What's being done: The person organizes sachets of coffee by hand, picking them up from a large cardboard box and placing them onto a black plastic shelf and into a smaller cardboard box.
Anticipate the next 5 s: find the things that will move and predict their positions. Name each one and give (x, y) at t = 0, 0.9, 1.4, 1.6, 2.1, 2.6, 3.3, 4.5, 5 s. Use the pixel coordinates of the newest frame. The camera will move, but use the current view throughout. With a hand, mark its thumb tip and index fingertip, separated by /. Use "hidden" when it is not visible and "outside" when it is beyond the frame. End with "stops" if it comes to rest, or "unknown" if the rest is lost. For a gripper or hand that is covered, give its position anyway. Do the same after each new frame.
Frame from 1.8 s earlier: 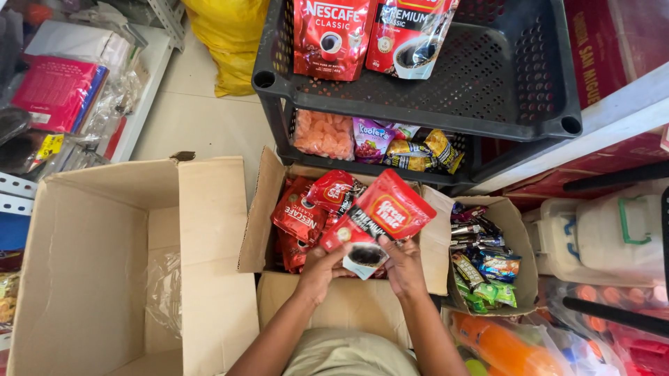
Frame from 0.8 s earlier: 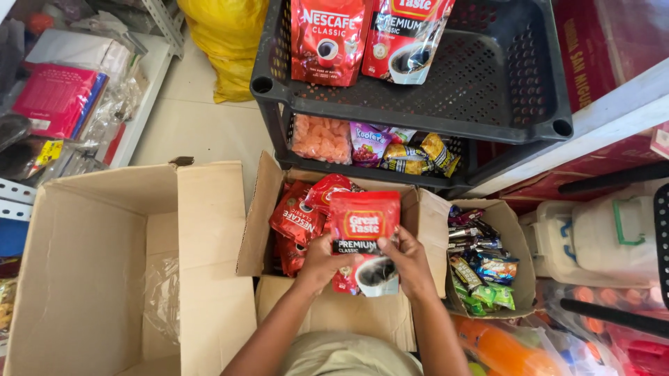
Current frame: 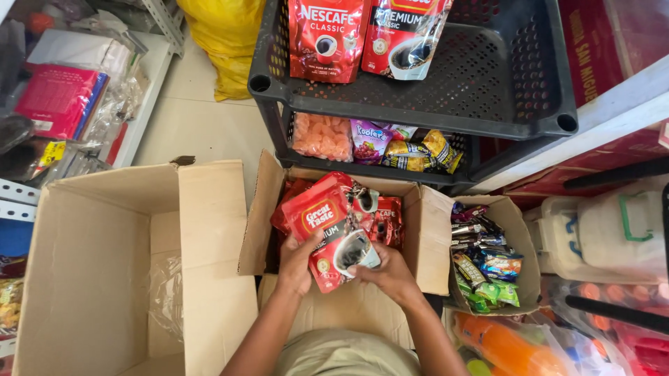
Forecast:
red Great Taste Premium coffee pouch: (330, 236) (340, 253) (360, 241) (376, 210) (430, 19) (401, 42) (403, 37) stops
left hand: (320, 232)/(317, 220) (329, 242)/(331, 234) (335, 245)/(337, 244) (344, 216)/(344, 219) (389, 22)/(384, 26) (375, 34)/(373, 32) (407, 73)/(391, 76) (412, 91)/(394, 93) (378, 148)/(357, 160)
right hand: (352, 270)/(352, 252) (367, 249)/(364, 246) (389, 248)/(390, 249) (413, 218)/(412, 219) (477, 33)/(476, 37) (435, 48)/(435, 52) (434, 57)/(434, 57) (466, 20)/(481, 17) (400, 164)/(405, 152)

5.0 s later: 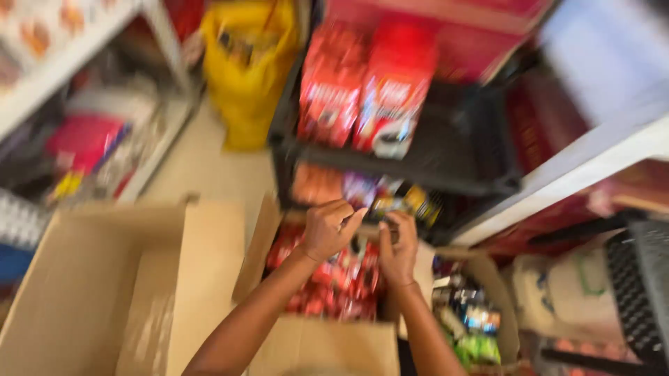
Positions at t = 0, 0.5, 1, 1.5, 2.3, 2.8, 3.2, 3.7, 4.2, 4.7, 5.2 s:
red Great Taste Premium coffee pouch: (345, 254) (345, 254) (332, 270) (329, 281) (344, 294) (342, 274) (316, 287) (336, 310) (345, 327) (347, 331) (341, 300)
left hand: (362, 211)/(346, 221) (316, 340)/(312, 341) (321, 277)/(304, 248) (322, 283)/(317, 275) (300, 310)/(312, 298) (328, 326)/(327, 306) (322, 318)/(313, 304) (327, 345)/(323, 315) (331, 356)/(332, 337) (340, 339)/(339, 328) (333, 316)/(333, 308)
right hand: (381, 227)/(384, 218) (363, 314)/(360, 309) (359, 315)/(358, 308) (359, 307)/(365, 297) (381, 292)/(374, 289) (356, 302)/(363, 290) (344, 313)/(339, 311) (344, 319)/(342, 312) (371, 300)/(362, 304) (379, 298)/(367, 295) (340, 332)/(343, 316)

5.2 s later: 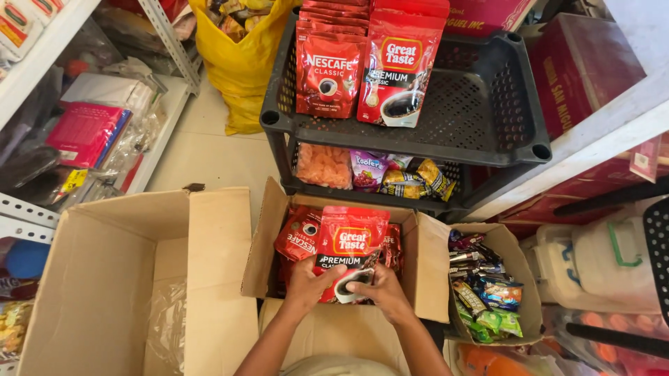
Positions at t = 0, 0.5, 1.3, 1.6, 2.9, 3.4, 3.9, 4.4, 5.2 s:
red Great Taste Premium coffee pouch: (350, 254) (351, 256) (349, 233) (378, 158) (393, 76) stops
left hand: (342, 269)/(343, 262) (337, 263)/(341, 260) (340, 274)/(337, 258) (344, 204)/(347, 196) (361, 100)/(358, 96) (359, 105)/(357, 98) (354, 103)/(348, 99) (342, 178)/(342, 177) (348, 247)/(354, 217)
right hand: (350, 284)/(353, 269) (360, 266)/(361, 254) (357, 267)/(359, 255) (390, 203)/(384, 192) (415, 108)/(414, 107) (412, 113)/(415, 111) (425, 90)/(434, 105) (393, 181)/(391, 176) (353, 281)/(353, 277)

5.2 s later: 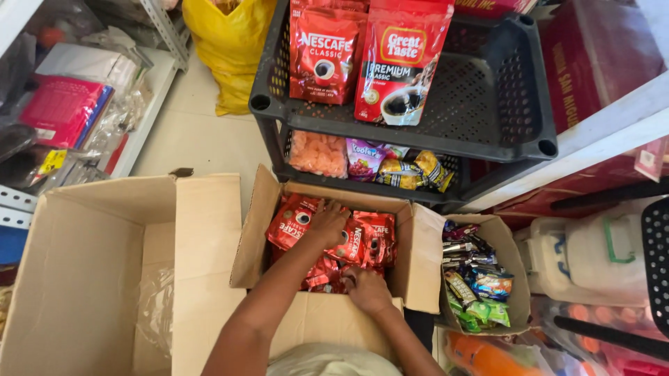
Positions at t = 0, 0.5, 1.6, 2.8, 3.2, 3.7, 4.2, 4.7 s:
red Nescafe Classic coffee pouch: (348, 242) (348, 244) (332, 252) (343, 263) (345, 254) (332, 227) (330, 245) (349, 139)
left hand: (340, 242)/(347, 210) (336, 243)/(343, 218) (334, 272)/(324, 244) (340, 273)/(334, 254) (336, 253)/(335, 234) (321, 225)/(321, 219) (316, 252)/(317, 241) (305, 137)/(296, 147)
right hand: (343, 279)/(344, 274) (343, 282)/(346, 276) (342, 278)/(346, 258) (356, 262)/(358, 259) (367, 240)/(365, 234) (358, 247)/(360, 250) (353, 252)/(353, 255) (384, 151)/(385, 153)

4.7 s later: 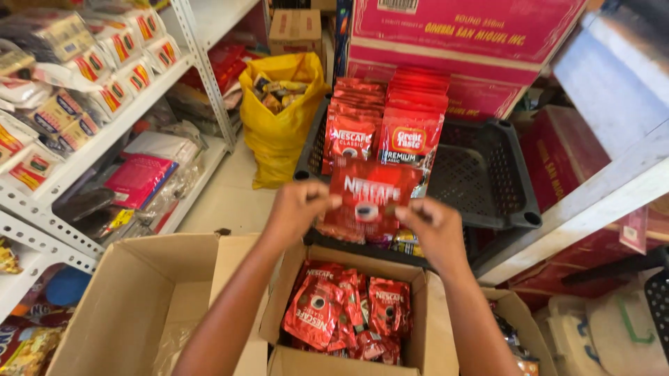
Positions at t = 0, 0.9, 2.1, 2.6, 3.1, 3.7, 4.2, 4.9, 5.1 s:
red Nescafe Classic coffee pouch: (371, 202) (352, 155) stops
red Nescafe Classic coffee pouch: (315, 311) (315, 311) (315, 311) (315, 311) (322, 313) (337, 303) (373, 270) (380, 296) (374, 302)
left hand: (337, 200)/(330, 207) (326, 157)/(322, 154) (327, 148)/(320, 139) (344, 227)/(340, 221) (329, 307)/(340, 280) (333, 297)/(333, 274) (351, 277)/(349, 275) (361, 293)/(360, 281) (363, 294)/(360, 288)
right hand: (399, 213)/(400, 215) (374, 164)/(383, 164) (375, 176)/(384, 175) (376, 304)/(381, 302) (364, 354)/(364, 349) (370, 351)/(370, 349) (374, 326)/(373, 313) (381, 324)/(379, 313) (376, 331)/(376, 324)

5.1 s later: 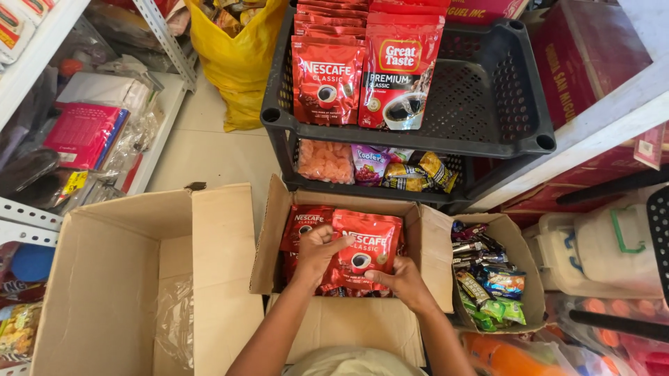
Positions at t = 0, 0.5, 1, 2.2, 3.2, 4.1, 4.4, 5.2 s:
red Nescafe Classic coffee pouch: (363, 251) (357, 251) (365, 255) (334, 80) (320, 88) stops
left hand: (351, 239)/(348, 233) (350, 256)/(347, 241) (340, 265)/(341, 258) (304, 87)/(294, 82) (286, 93)/(280, 79) (346, 111)/(327, 115) (345, 111)/(328, 111) (339, 112)/(326, 104)
right hand: (367, 274)/(367, 266) (376, 262)/(373, 262) (389, 258)/(390, 259) (371, 86)/(379, 83) (348, 100)/(351, 104) (349, 94)/(357, 93) (350, 92)/(358, 92) (364, 99)/(371, 97)

